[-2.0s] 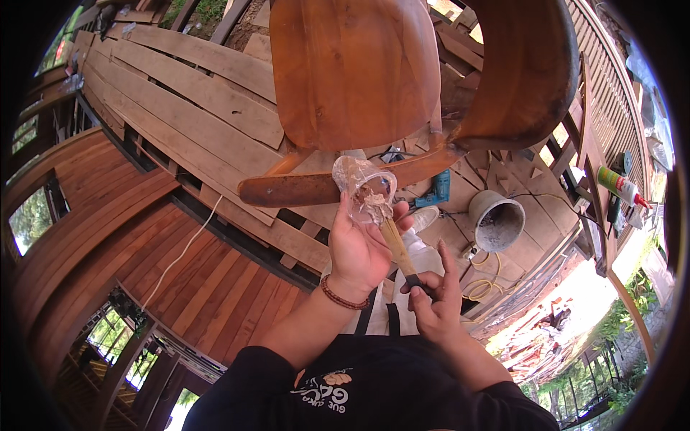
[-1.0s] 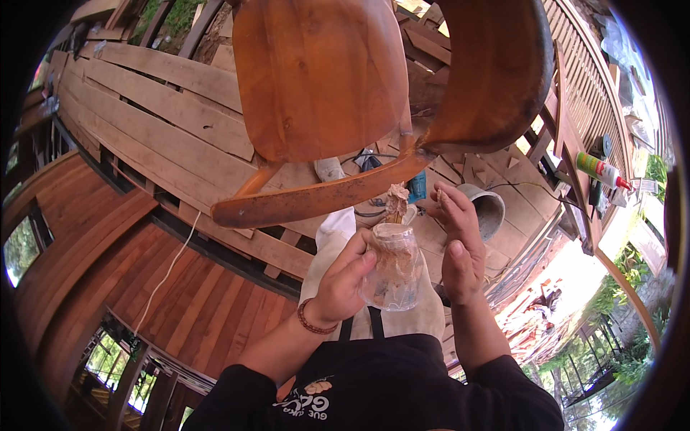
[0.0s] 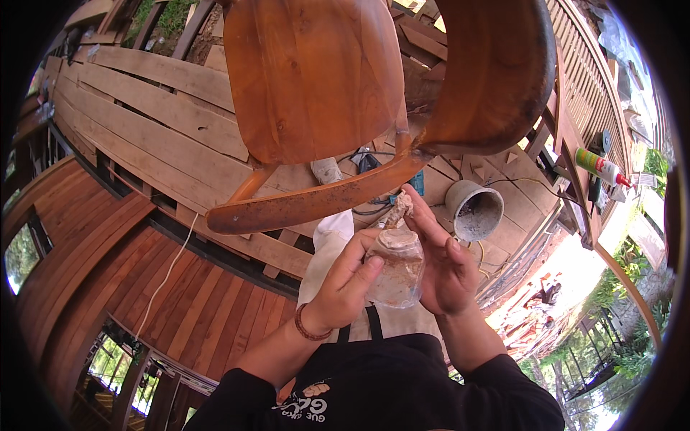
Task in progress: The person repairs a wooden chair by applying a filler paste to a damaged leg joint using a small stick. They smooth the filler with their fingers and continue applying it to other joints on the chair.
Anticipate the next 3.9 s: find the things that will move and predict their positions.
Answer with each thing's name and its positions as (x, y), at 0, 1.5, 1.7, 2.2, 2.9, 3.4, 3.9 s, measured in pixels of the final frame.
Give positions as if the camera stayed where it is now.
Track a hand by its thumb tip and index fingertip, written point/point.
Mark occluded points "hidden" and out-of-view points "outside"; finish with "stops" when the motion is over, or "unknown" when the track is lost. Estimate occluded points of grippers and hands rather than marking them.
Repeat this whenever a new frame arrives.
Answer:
clear plastic cup: (396, 268) (379, 293) (376, 292) (356, 297) (341, 294) stops
small stick-like spatula with dark handle: (389, 224) (382, 257) (379, 260) (359, 266) (344, 265) stops
left hand: (377, 260)/(395, 239) (366, 272)/(370, 275) (363, 276)/(367, 279) (343, 283)/(348, 284) (331, 281)/(335, 281) stops
right hand: (458, 243)/(409, 206) (442, 256)/(413, 241) (470, 254)/(435, 227) (475, 157)/(438, 139) (471, 163)/(444, 142) (480, 147)/(447, 135) (475, 154)/(440, 145)

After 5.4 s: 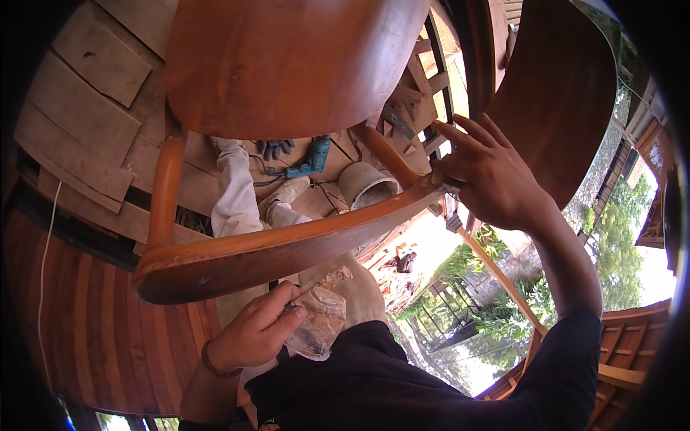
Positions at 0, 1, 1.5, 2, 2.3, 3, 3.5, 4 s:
right hand: (466, 184)/(443, 167) (473, 200)/(445, 174) (481, 200)/(445, 175) (466, 183)/(441, 156) (467, 185)/(442, 155) (456, 220)/(447, 184) (404, 199)/(409, 161) (395, 202)/(415, 170)

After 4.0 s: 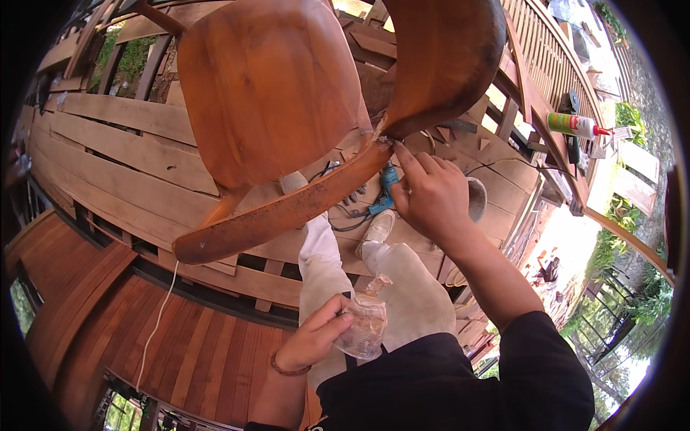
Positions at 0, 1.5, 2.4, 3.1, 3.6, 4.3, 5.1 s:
clear plastic cup: (362, 326) (346, 319) (289, 311) (264, 301) (261, 300) (317, 263) (421, 313)
small stick-like spatula with dark handle: (369, 294) (361, 285) (314, 274) (293, 264) (289, 261) (336, 228) (436, 278)
left hand: (350, 315)/(359, 314) (336, 299)/(343, 303) (282, 282)/(293, 286) (259, 268)/(276, 277) (255, 265)/(276, 273) (304, 238)/(331, 241) (415, 300)/(429, 288)
right hand: (408, 182)/(396, 140) (399, 184)/(400, 150) (369, 202)/(397, 161) (339, 196)/(372, 153) (380, 208)/(396, 158) (390, 217)/(399, 196) (457, 305)/(473, 285)

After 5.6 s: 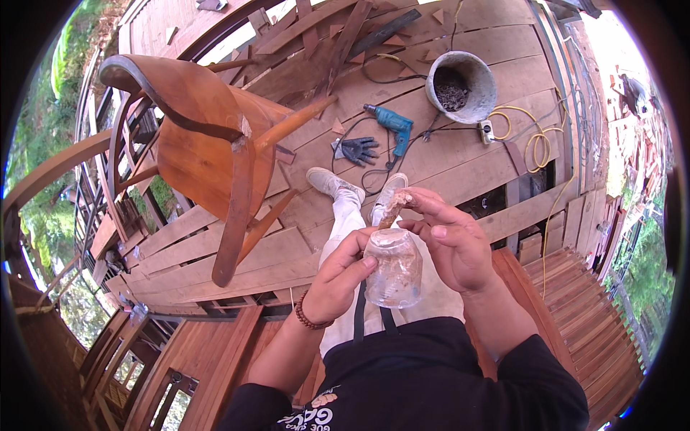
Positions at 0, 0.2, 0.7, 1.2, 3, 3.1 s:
clear plastic cup: (394, 268) (393, 265) (369, 250) (256, 249) (237, 266) (237, 266)
small stick-like spatula with dark handle: (386, 223) (380, 222) (349, 222) (240, 222) (239, 237) (239, 237)
left hand: (371, 260)/(385, 251) (374, 259)/(382, 248) (350, 251)/(350, 241) (236, 248)/(248, 223) (224, 253)/(246, 245) (223, 251)/(251, 244)
right hand: (437, 232)/(405, 193) (427, 236)/(399, 196) (414, 232)/(385, 198) (273, 177)/(274, 141) (255, 166)/(273, 133) (254, 167)/(272, 133)

